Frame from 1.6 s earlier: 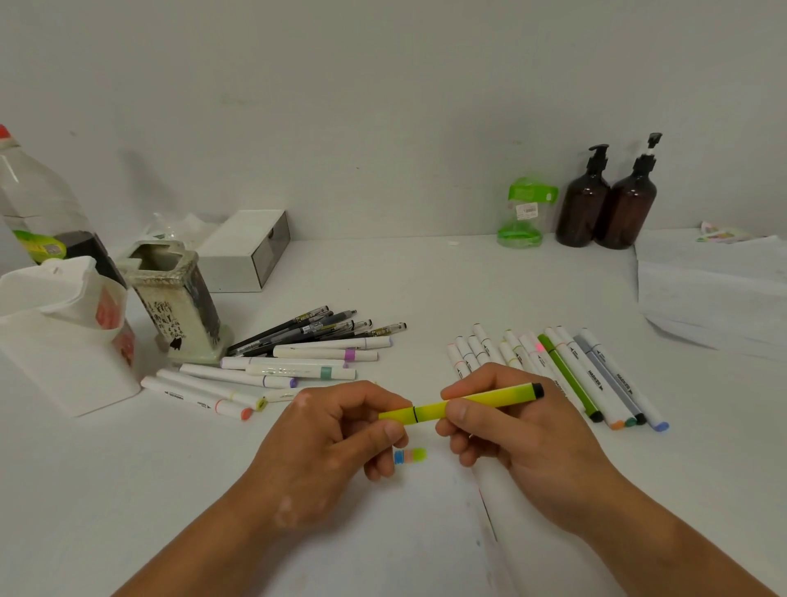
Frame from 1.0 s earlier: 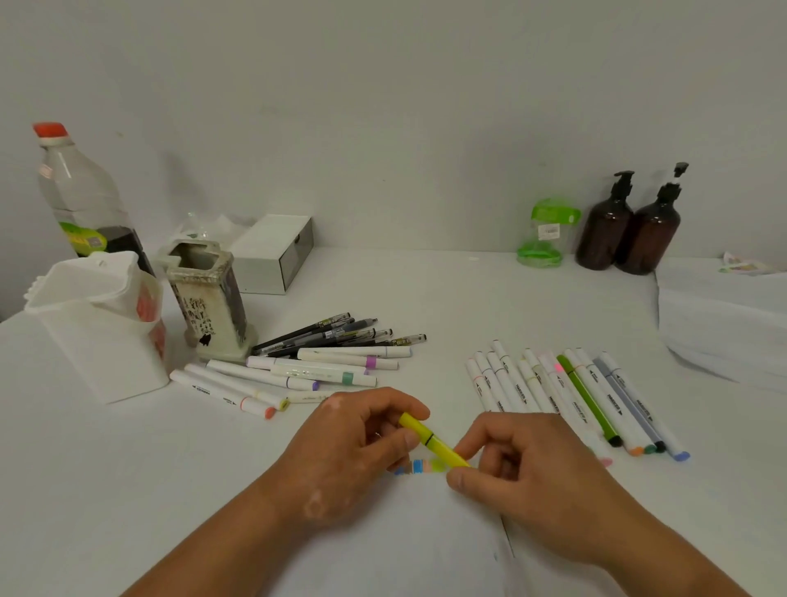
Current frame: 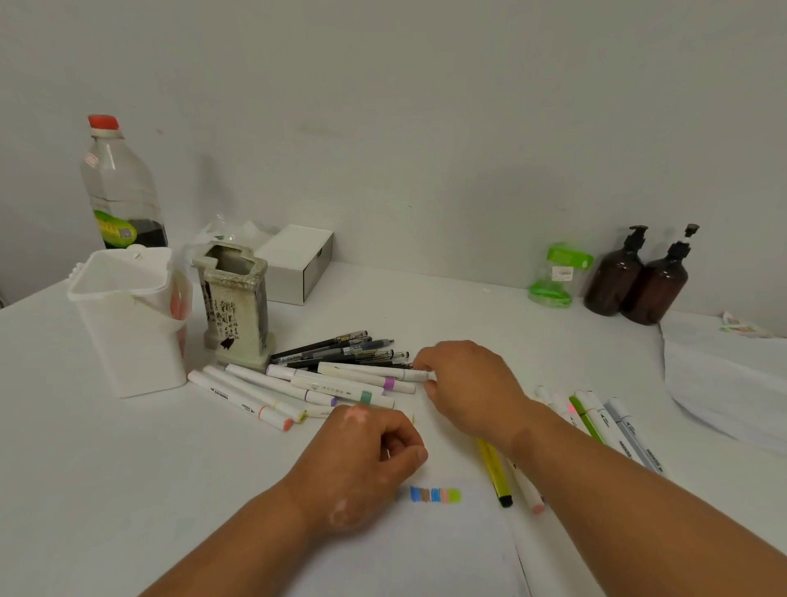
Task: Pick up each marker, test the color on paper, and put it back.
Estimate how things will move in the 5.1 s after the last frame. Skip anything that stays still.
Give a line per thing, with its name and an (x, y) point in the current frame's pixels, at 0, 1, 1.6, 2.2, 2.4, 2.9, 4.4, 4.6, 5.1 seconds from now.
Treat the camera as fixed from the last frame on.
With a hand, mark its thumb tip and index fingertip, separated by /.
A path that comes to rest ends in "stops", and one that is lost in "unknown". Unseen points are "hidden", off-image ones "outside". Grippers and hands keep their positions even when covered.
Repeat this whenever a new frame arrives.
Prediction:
white marker with light blue tip: (381, 372) (509, 379) (505, 451) (523, 469) (526, 471) (548, 466) (546, 475) (590, 451) (588, 452)
left hand: (422, 447)/(424, 454) (437, 455)/(443, 447) (431, 467)/(446, 452) (480, 472)/(475, 484) (485, 476)/(476, 475) (469, 549)/(458, 475) (467, 546)/(450, 473) (463, 511)/(451, 452) (427, 468)/(439, 431)
right hand: (435, 373)/(417, 367) (481, 439)/(486, 422) (487, 460)/(489, 449) (467, 469)/(477, 466) (474, 465)/(481, 470) (487, 473)/(490, 479) (483, 482)/(489, 488) (513, 443)/(525, 452) (532, 443)/(530, 443)

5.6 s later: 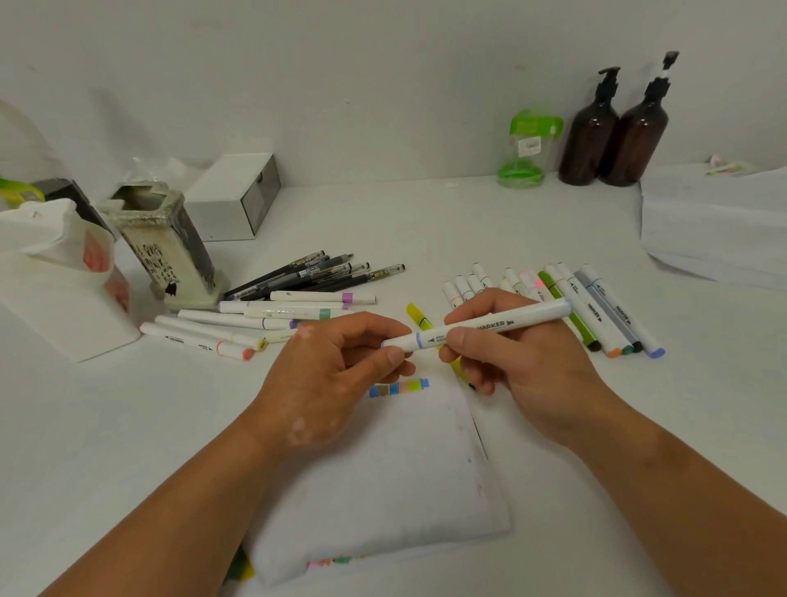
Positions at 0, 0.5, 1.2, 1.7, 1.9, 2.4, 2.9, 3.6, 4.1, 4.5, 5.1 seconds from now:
yellow marker with black end: (423, 322) (423, 322) (423, 322) (414, 311) (440, 297) (459, 289) (473, 303) stops
white marker with light blue tip: (480, 326) (462, 329) (409, 332) (398, 322) (429, 309) (451, 301) (461, 302) stops
white marker with purple band: (323, 297) (323, 297) (323, 297) (323, 297) (323, 297) (323, 297) (322, 297) (480, 290) (453, 336) (453, 343) (485, 353)
white paper with color swatches: (376, 475) (376, 475) (376, 475) (376, 475) (357, 458) (310, 461) (366, 471) stops
left hand: (395, 351)/(408, 336) (393, 341)/(406, 327) (399, 416)/(380, 378) (392, 427)/(387, 366) (393, 421)/(386, 363) (338, 443)/(336, 377) (369, 448)/(364, 374) (401, 370)/(398, 334) (402, 345)/(427, 337) (421, 351)/(420, 361) (429, 426)/(419, 360)
right hand: (452, 330)/(449, 326) (440, 328)/(436, 322) (441, 337)/(449, 332) (437, 329)/(445, 326) (466, 324)/(463, 322) (483, 315)/(484, 312) (365, 292)/(354, 283) (439, 313)/(432, 306) (423, 345)/(425, 340) (418, 350)/(422, 354) (440, 363)/(448, 368)

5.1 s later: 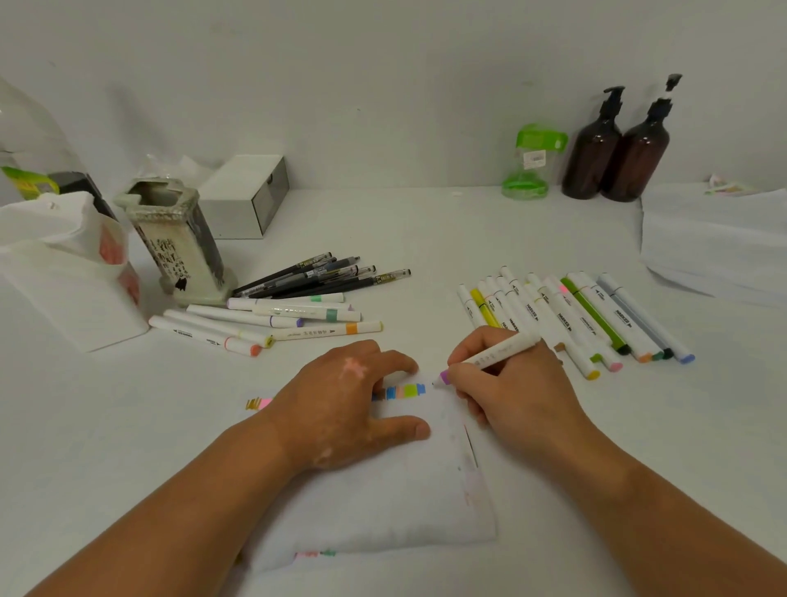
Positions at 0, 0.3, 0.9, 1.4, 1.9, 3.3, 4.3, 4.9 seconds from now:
white marker with purple band: (489, 357) (484, 359) (479, 365) (488, 360) (514, 332) (466, 342) (467, 336) hidden
white marker with orange band: (327, 330) (327, 330) (327, 330) (327, 330) (327, 330) (327, 330) (327, 330) (306, 338)
left hand: (433, 426)/(424, 362) (433, 425)/(424, 364) (434, 425)/(426, 363) (433, 426)/(425, 363) (358, 351)/(391, 333) (411, 368)/(417, 342) (400, 406)/(376, 402) (391, 435)/(380, 402)
right hand: (445, 366)/(453, 371) (441, 364)/(447, 371) (437, 371)/(442, 374) (445, 371)/(449, 377) (466, 340)/(476, 344) (454, 341)/(447, 338) (475, 347)/(496, 350) (364, 329)/(355, 318)

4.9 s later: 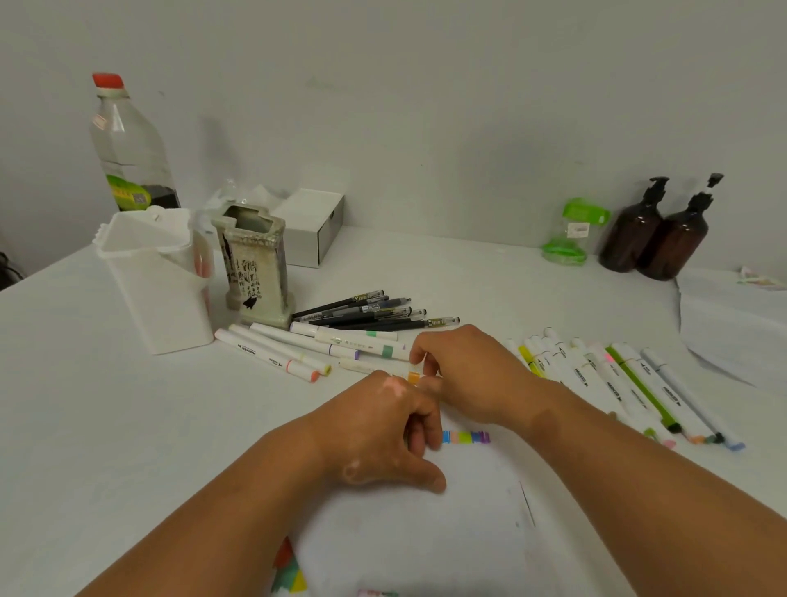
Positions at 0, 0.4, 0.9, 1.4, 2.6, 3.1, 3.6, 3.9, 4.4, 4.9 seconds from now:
white marker with orange band: (391, 374) (556, 354) (558, 396) (605, 398) (546, 419) (550, 418) (606, 383) (608, 382) (570, 397) (542, 400)
left hand: (451, 482)/(438, 447) (470, 432)/(459, 412) (470, 412)/(491, 405) (522, 456)/(506, 407) (486, 483)/(466, 406) (486, 485)/(466, 408) (423, 397)/(448, 380) (470, 388)/(458, 387) (489, 412)/(479, 411) (475, 401)/(468, 394)
right hand: (420, 370)/(411, 358) (507, 396)/(511, 388) (520, 402)/(514, 401) (524, 399)/(533, 410) (493, 422)/(493, 427) (495, 421)/(497, 429) (545, 382)/(552, 388) (549, 384)/(546, 384) (532, 399)/(525, 396) (534, 397)/(523, 395)

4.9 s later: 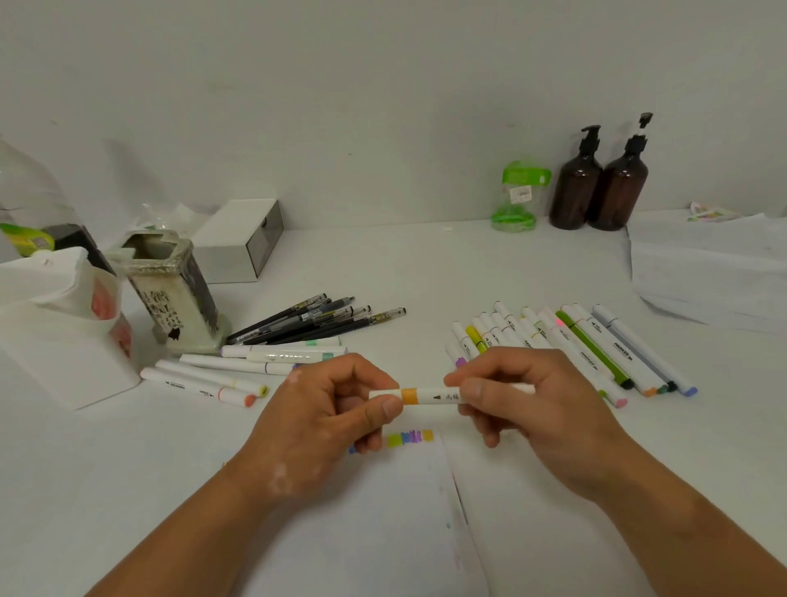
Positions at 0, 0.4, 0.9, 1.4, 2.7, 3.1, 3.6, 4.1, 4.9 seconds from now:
white marker with orange band: (450, 395) (447, 399) hidden hidden hidden hidden (461, 431) (461, 431) hidden
white marker with teal band: (299, 356) (299, 356) (299, 356) (301, 361) (425, 398) (425, 426) (336, 471) (329, 476) (387, 404)
left hand: (400, 402)/(395, 396) (398, 456)/(371, 405) (406, 470)/(396, 409) (404, 474)/(396, 415) (405, 402)/(398, 409) (289, 512)/(284, 456) (307, 579)/(288, 467) (306, 574)/(287, 466) (247, 497)/(225, 429)
right hand: (459, 387)/(447, 388) (442, 411)/(458, 414) (429, 372)/(430, 374) (345, 366)/(343, 350) (400, 400)/(407, 402) (413, 425)/(400, 434) (298, 489)/(295, 495) (299, 495)/(294, 505) (345, 417)/(349, 425)

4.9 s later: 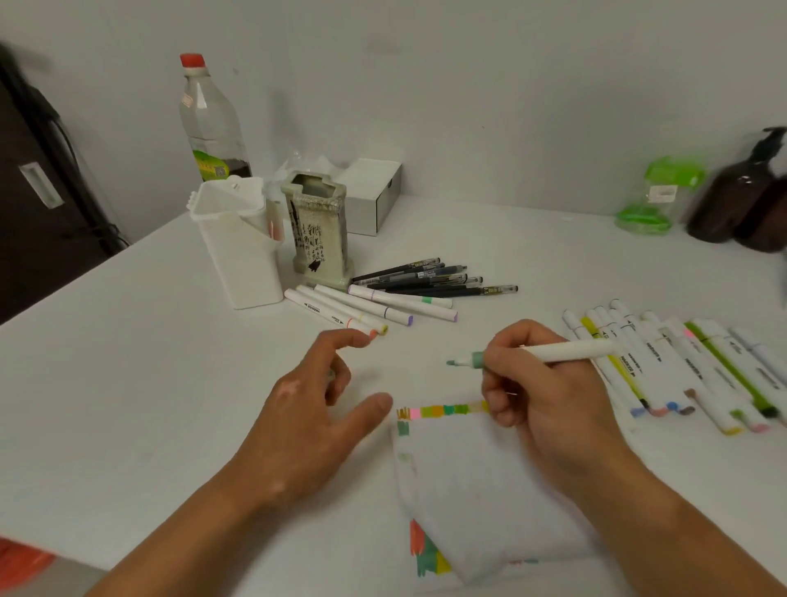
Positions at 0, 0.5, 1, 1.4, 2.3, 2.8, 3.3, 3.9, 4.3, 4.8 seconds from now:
white marker with teal band: (539, 354) (562, 347) (543, 350) (517, 356) (568, 361) (597, 421) hidden hidden hidden hidden
white marker with lilac ends: (403, 303) (403, 303) (403, 303) (403, 303) (403, 303) (403, 303) (411, 301) (536, 304) (529, 327) (526, 344)
white paper with color swatches: (498, 486) (498, 486) (498, 486) (498, 486) (498, 486) (467, 468) (452, 466) (494, 465) stops
left hand: (391, 404)/(374, 347) (422, 334)/(427, 313) (446, 356)/(447, 341) (452, 366)/(455, 349) (451, 402)/(457, 374) (426, 472)/(418, 434) (417, 507)/(420, 464) (467, 388)/(466, 375) (476, 347)/(482, 334) (491, 360)/(492, 351)
right hand: (483, 361)/(489, 368) (523, 352)/(523, 351) (513, 350)/(505, 345) (496, 352)/(488, 348) (567, 372)/(587, 376) (545, 345)/(553, 347) (449, 314)/(440, 307) (492, 345)/(499, 326) (508, 330)/(508, 318) (484, 347)/(492, 350)

